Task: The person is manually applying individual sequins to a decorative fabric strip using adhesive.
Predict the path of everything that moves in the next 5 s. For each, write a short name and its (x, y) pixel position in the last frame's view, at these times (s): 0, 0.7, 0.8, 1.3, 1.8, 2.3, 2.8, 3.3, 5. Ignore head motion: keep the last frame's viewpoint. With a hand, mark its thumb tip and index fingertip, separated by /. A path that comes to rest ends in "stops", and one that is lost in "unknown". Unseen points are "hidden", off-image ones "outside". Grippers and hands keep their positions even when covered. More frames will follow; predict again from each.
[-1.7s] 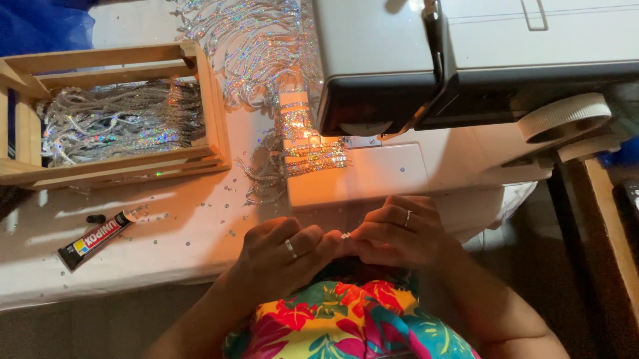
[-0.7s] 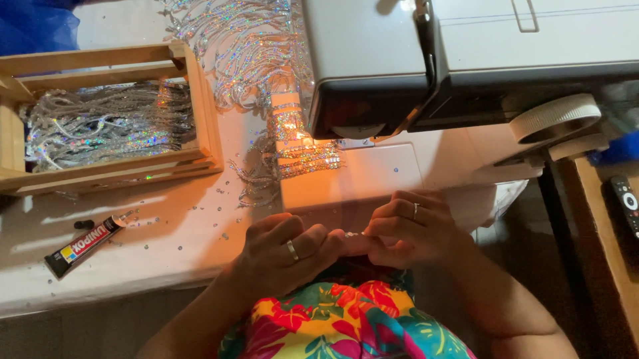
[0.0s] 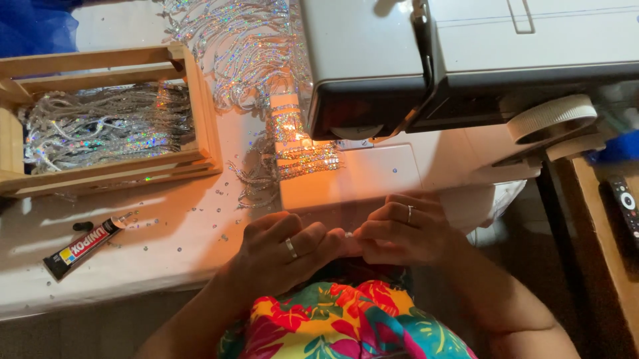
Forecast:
silver sequin strand: (348, 234) (333, 174) (333, 173) (334, 174) (330, 171) (320, 174) (296, 179) (301, 178) (304, 181)
left hand: (344, 244)/(337, 236) (312, 178)/(308, 191) (316, 180)/(306, 191) (316, 176)/(306, 192) (311, 177)/(309, 190) (290, 182)/(301, 190) (236, 188)/(239, 195) (353, 238)/(317, 214) (117, 137)/(142, 130)
right hand: (352, 231)/(362, 234) (352, 170)/(377, 167) (358, 165)/(380, 168) (359, 171)/(375, 167) (352, 181)/(355, 180) (354, 181)/(351, 178) (353, 181)/(351, 178) (354, 187)/(344, 179) (468, 182)/(490, 194)

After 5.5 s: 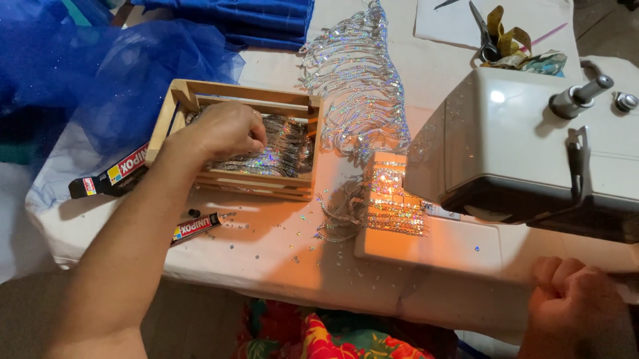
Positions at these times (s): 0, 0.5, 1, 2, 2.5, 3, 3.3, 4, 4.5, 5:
silver sequin strand: hidden (227, 103) (282, 169) (389, 297) (375, 297) (381, 297) (387, 298) (391, 303) stops
left hand: (258, 147)/(260, 149) (211, 67)/(214, 68) (277, 187)/(276, 190) (392, 302)/(386, 305) (395, 302)/(388, 303) (389, 303)/(385, 309) (390, 303)/(387, 310) (407, 312)/(399, 317) (402, 310)/(398, 317) (396, 313)/(397, 319)
right hand: (578, 285)/(579, 301) (567, 281)/(583, 302) (519, 300)/(532, 322) (397, 299)/(427, 298) (395, 304)/(427, 298) (405, 306)/(442, 303) (416, 321)/(421, 306) (410, 314)/(406, 311) (409, 312)/(408, 310) (422, 321)/(423, 309)

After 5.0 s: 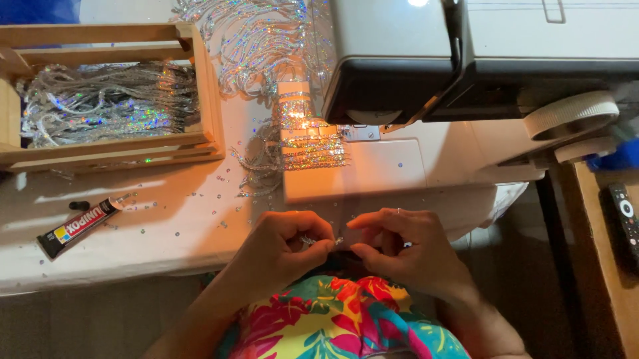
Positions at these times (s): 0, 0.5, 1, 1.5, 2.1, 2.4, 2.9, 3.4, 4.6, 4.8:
silver sequin strand: (324, 241) (324, 243) (326, 248) (328, 245) (320, 178) (309, 177) (309, 177) (311, 171) stops
left hand: (328, 248)/(330, 253) (331, 249)/(334, 253) (330, 254)/(330, 259) (333, 251)/(335, 255) (295, 181)/(290, 181) (276, 174)/(264, 168) (309, 200)/(301, 182) (363, 216)/(338, 175) stops
right hand: (355, 248)/(354, 236) (349, 240)/(342, 239) (359, 245)/(361, 243) (345, 249)/(346, 246) (365, 178)/(367, 181) (354, 172)/(358, 167) (352, 170)/(358, 166) (352, 173)/(359, 166) (361, 187)/(373, 190) (356, 191)/(366, 194)

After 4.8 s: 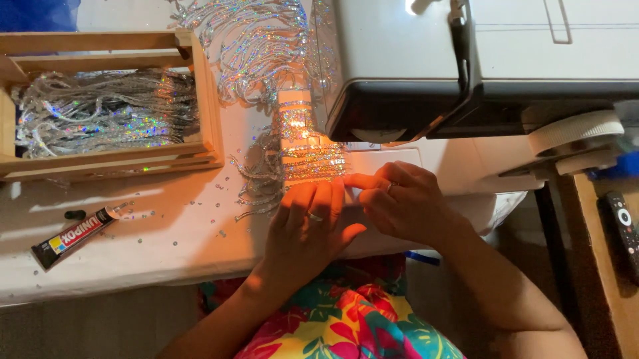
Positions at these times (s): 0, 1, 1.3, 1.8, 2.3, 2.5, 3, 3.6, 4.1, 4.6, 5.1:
silver sequin strand: hidden hidden hidden hidden hidden (162, 89) outside (309, 253) (312, 252) (312, 247) (318, 251)
left hand: (366, 228)/(340, 184) (333, 239)/(316, 204) (185, 193)/(175, 183) (156, 101)/(162, 104) (177, 104)/(174, 102) (156, 93)/(156, 89) outside (301, 261)/(291, 271) (308, 258)/(293, 270) (301, 255)/(300, 261) (313, 256)/(307, 262)
right hand: (356, 202)/(366, 205) (402, 190)/(409, 191) (423, 186)/(439, 188) (435, 178)/(454, 181) (437, 185)/(457, 186) (436, 187)/(458, 186) (416, 221)/(435, 214) (328, 264)/(359, 239) (324, 253)/(363, 235) (344, 256)/(377, 248) (337, 247)/(332, 250)

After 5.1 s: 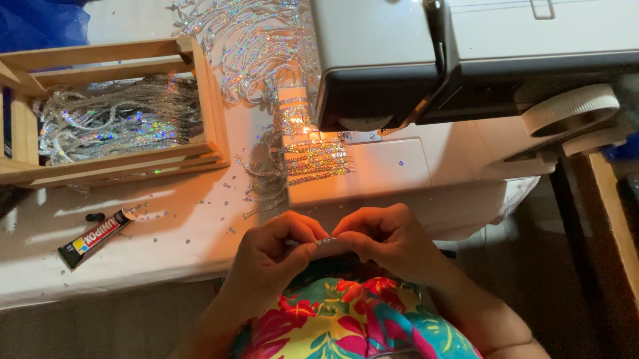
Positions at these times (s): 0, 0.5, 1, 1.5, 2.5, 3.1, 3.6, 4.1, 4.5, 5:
silver sequin strand: (321, 241) (329, 228) (336, 223) (343, 178) (343, 177) (340, 176) (324, 179) (316, 182) stops
left hand: (316, 246)/(311, 252) (322, 234)/(321, 238) (326, 227)/(326, 230) (325, 190)/(339, 185) (319, 181)/(337, 187) (321, 180)/(336, 187) (295, 183)/(300, 186) (242, 191)/(247, 190) (99, 115)/(104, 110) (124, 101)/(136, 97)
right hand: (341, 237)/(336, 241) (359, 231)/(354, 206) (355, 223)/(358, 221) (363, 178)/(364, 178) (362, 179)/(369, 180) (372, 194)/(378, 200) (365, 201)/(367, 199) (374, 202)/(376, 198) (432, 161)/(454, 150) (516, 141)/(479, 185)

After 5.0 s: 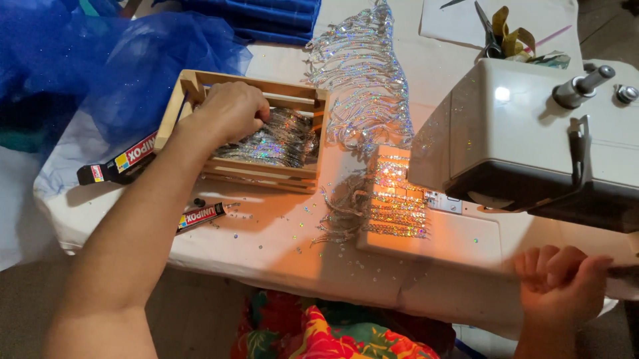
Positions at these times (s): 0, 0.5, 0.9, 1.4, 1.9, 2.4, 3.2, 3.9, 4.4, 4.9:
silver sequin strand: hidden (256, 107) (333, 208) (363, 280) (405, 283) (404, 278) (406, 285) (426, 245) stops
left hand: (258, 121)/(266, 121) (238, 92)/(240, 93) (308, 193)/(305, 188) (362, 289)/(349, 281) (373, 295)/(391, 281) (387, 280)/(396, 277) (392, 285)/(395, 292) (404, 254)/(421, 251) (409, 242)/(413, 248) (409, 243)/(409, 250)
right hand: (609, 254)/(556, 285) (591, 279)/(566, 301) (378, 318)/(376, 264) (367, 292)/(371, 279) (369, 328)/(380, 300) (387, 315)/(389, 301) (416, 292)/(450, 290) (435, 253)/(460, 267) (432, 248)/(448, 257) (437, 251)/(442, 252)

